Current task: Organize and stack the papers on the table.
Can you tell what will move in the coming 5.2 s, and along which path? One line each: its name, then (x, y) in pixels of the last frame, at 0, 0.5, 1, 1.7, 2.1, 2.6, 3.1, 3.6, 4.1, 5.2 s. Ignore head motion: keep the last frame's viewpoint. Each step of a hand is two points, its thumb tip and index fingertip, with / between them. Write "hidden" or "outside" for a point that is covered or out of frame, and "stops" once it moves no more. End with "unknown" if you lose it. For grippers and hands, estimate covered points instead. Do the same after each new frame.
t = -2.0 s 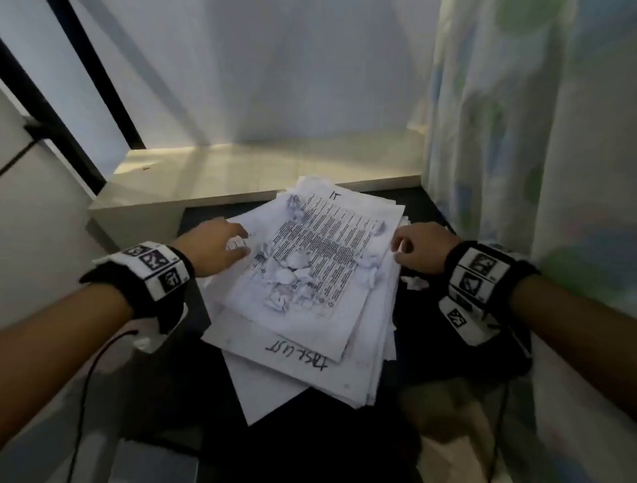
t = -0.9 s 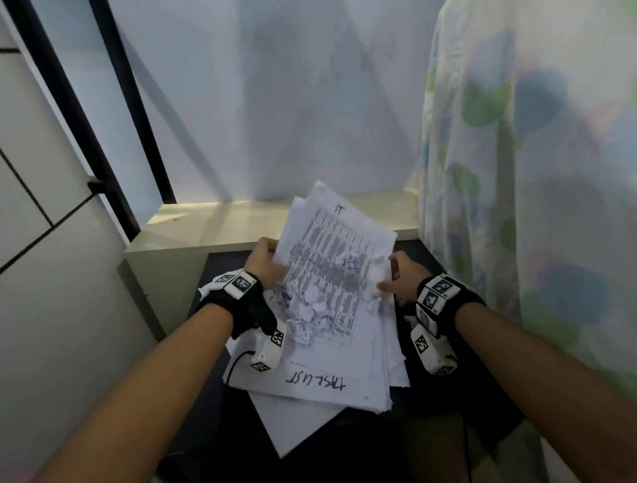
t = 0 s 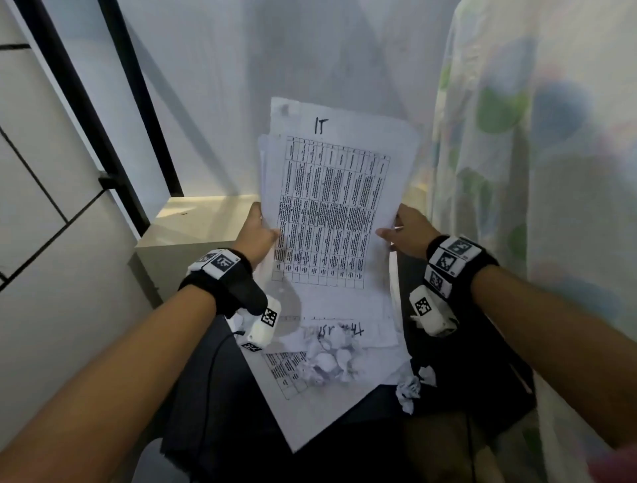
stack of printed papers marked IT: (330, 214) (326, 184) (343, 189) (345, 191) (351, 186) (358, 179) (366, 173) (385, 151) (346, 150) (304, 216)
printed sheet marked HR: (314, 388) (314, 388) (301, 363) (321, 352) (315, 351) (307, 351) (297, 350) (256, 296) hidden hidden
left hand: (277, 230)/(274, 204) (275, 206)/(266, 185) (244, 309)/(222, 308) (266, 317)/(236, 295) unknown
right hand: (376, 229)/(379, 216) (367, 202)/(369, 185) (379, 201)/(387, 206) (394, 185)/(410, 200) unknown

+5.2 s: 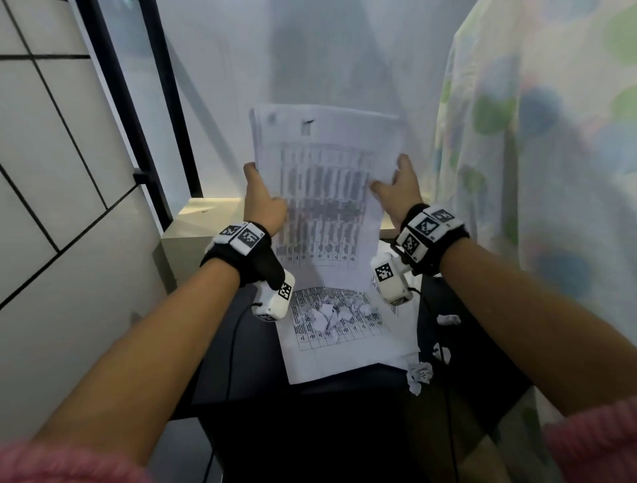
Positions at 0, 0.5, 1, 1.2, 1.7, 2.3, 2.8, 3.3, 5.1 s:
stack of printed papers marked IT: (323, 204) (327, 202) (334, 206) (364, 177) (406, 171) (381, 195) (358, 190) (350, 144) (311, 205)
printed sheet with table: (343, 334) (343, 334) (343, 334) (343, 334) (342, 307) (358, 301) (318, 196) (334, 255) hidden
printed sheets marked HR and Admin: hidden (405, 300) (405, 300) (405, 300) (405, 300) (405, 300) (405, 300) (405, 300) (366, 312)
left hand: (273, 198)/(260, 164) (275, 182)/(264, 164) (288, 214)/(276, 208) (285, 269)/(255, 255) (301, 310)/(271, 291) (291, 302)/(265, 285) (281, 233)/(286, 222) (297, 193)/(281, 172) (274, 198)/(264, 183)
right hand: (363, 174)/(388, 155) (368, 174)/(377, 160) (377, 205)/(379, 200) (406, 183)/(409, 171) (446, 188)/(453, 173) (422, 211)/(424, 200) (397, 201)/(394, 200) (395, 159)/(399, 147) (401, 271)/(399, 276)

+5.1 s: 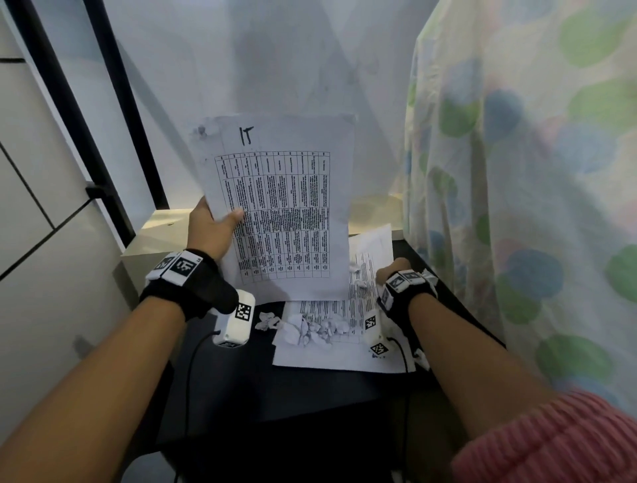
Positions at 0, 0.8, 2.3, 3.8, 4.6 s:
stack of printed papers marked IT: (282, 214) (288, 205) (299, 165) (313, 273) (310, 274)
printed sheets marked HR and Admin: (343, 324) (396, 162) hidden hidden hidden
left hand: (241, 209)/(229, 193) (243, 196)/(232, 187) (246, 149)/(217, 128) (248, 246)/(232, 228) (249, 231)/(232, 208)
right hand: (378, 277)/(377, 282) (377, 182)/(381, 174) (344, 161)/(359, 136) (363, 249)/(378, 213) (359, 268)/(364, 238)

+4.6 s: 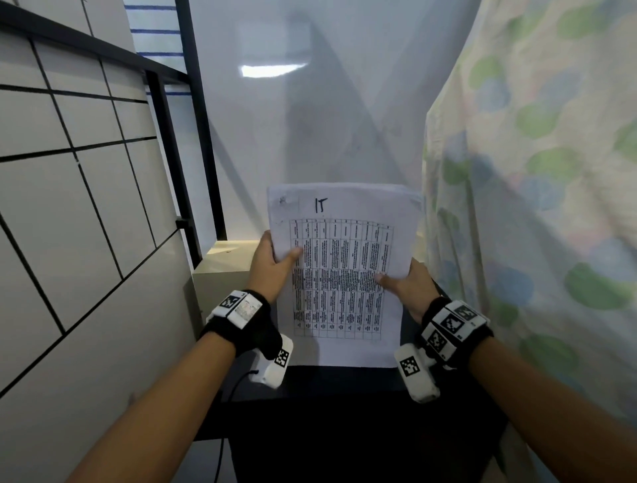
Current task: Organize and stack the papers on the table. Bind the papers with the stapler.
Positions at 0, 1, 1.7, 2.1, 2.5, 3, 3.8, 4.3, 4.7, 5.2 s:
stack of printed papers marked IT: (338, 279) (340, 273) (341, 277) (335, 277) (324, 274) (332, 281) (330, 283) (328, 284) (331, 281) (334, 280)
black stapler: hidden hidden (438, 265) (413, 260) (396, 279) (390, 272) (384, 275) (383, 278) (387, 277) (388, 279)
left hand: (297, 245)/(286, 230) (316, 250)/(308, 248) (313, 250)/(308, 250) (307, 247)/(301, 250) (300, 242)/(294, 248) (303, 248)/(296, 238) (276, 235)/(279, 237) (276, 233)/(273, 233) (277, 236)/(276, 237) (278, 240)/(287, 243)
right hand: (375, 276)/(380, 256) (455, 347)/(468, 332) (420, 255)/(417, 259) (398, 258)/(397, 225) (376, 280)/(389, 240) (374, 269)/(377, 255) (370, 267)/(374, 263) (367, 273)/(371, 264) (370, 274)/(376, 260) (371, 275)/(378, 269)

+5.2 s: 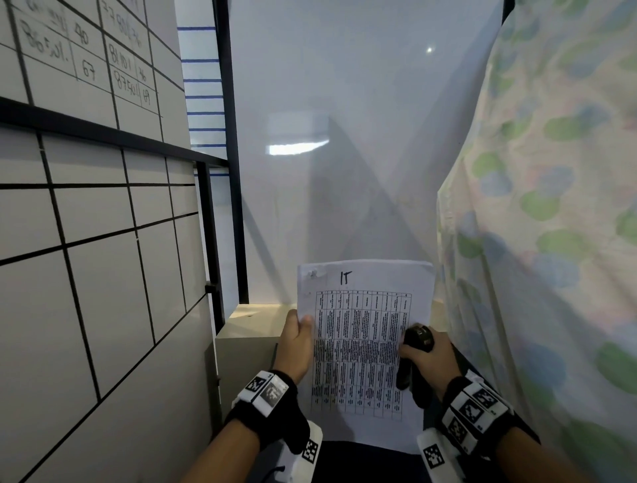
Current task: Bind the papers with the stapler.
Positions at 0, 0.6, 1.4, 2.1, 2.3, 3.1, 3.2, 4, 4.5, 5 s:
stack of printed papers marked IT: (360, 354) (361, 351) (354, 352) (353, 353) (351, 366) (341, 366) (346, 360) (348, 334) (338, 326) (323, 318)
black stapler: (414, 354) (428, 312) (343, 253) (354, 262) (361, 266) (452, 285) (472, 313) hidden hidden hidden
left hand: (308, 312)/(315, 314) (307, 279)/(321, 278) (317, 283)/(329, 280) (335, 298)/(338, 296) (342, 310)/(342, 298) (310, 287)/(318, 282) (308, 279)/(315, 274) (300, 256)/(311, 251) (276, 253)/(287, 250) (294, 349)/(288, 338)
right hand: (397, 348)/(404, 343) (409, 309)/(418, 295) (323, 227)/(337, 236) (335, 230)/(346, 246) (347, 243)/(353, 251) (445, 259)/(453, 264) (454, 291)/(456, 287) (474, 409)/(505, 404) (387, 386)/(386, 361) (376, 364)/(377, 350)

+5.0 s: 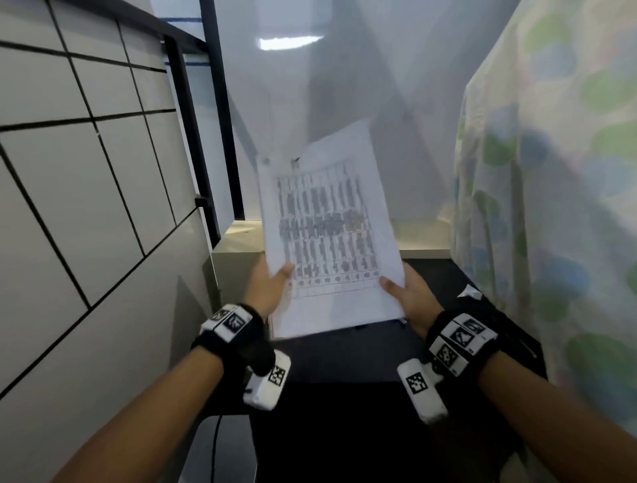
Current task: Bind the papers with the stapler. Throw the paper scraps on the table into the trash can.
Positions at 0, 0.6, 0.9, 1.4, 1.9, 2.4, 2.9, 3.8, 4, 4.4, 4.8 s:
stack of printed papers marked IT: (323, 231) (292, 311) (348, 310) (311, 308) (304, 309) stops
crumpled paper scraps: (411, 306) (411, 306) (411, 306) (411, 306) (416, 300) (414, 289) (425, 277) (426, 282) (428, 282) (433, 268) (433, 268)
left hand: (292, 261)/(285, 251) (256, 313)/(250, 303) (315, 305)/(307, 296) (278, 303)/(272, 297) (266, 329)/(255, 304) (346, 269)/(346, 258) (385, 292)/(390, 276) (391, 298)/(400, 293) (394, 299)/(410, 298) (397, 302)/(408, 299) (396, 302)/(404, 300)
right hand: (379, 277)/(379, 264) (331, 345)/(337, 335) (389, 345)/(391, 337) (349, 342)/(349, 312) (400, 316)/(400, 304) (409, 317)/(401, 302) (431, 288)/(428, 282) (422, 287)/(417, 283) (421, 286)/(417, 278) (416, 312)/(413, 304) (424, 300)/(419, 298)

